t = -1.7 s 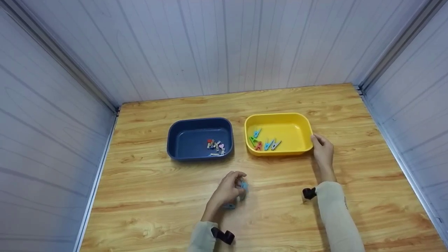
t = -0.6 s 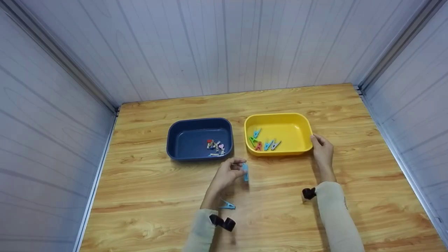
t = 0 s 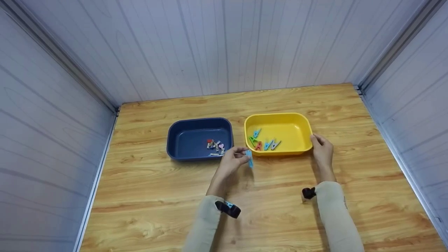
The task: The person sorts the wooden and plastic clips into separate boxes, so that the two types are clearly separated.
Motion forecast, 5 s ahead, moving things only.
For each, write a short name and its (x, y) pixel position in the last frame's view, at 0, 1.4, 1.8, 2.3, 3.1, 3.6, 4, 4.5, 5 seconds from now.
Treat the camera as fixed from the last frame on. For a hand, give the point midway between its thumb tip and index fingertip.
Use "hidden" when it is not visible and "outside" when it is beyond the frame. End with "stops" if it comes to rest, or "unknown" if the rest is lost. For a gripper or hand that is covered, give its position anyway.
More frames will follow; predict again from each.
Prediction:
light blue plastic clothespin: (250, 158) (256, 141) (257, 140) (260, 145) stops
left hand: (247, 152) (252, 136) (252, 133) (253, 133) (242, 140) (240, 151) (239, 161) (238, 172) (236, 187)

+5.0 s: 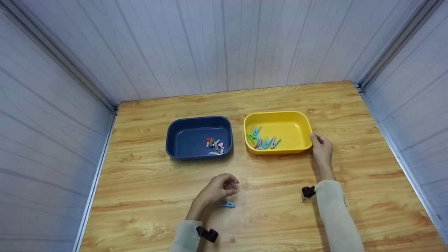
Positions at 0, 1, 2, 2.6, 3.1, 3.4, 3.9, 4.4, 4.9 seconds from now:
light blue plastic clothespin: (229, 204) (230, 204) (232, 191) (236, 178) (242, 162) (247, 150) (250, 142) (254, 135) (257, 133)
left hand: (235, 186) (231, 202) (233, 190) (237, 175) (241, 159) (246, 147) (249, 138) (252, 132) (255, 130)

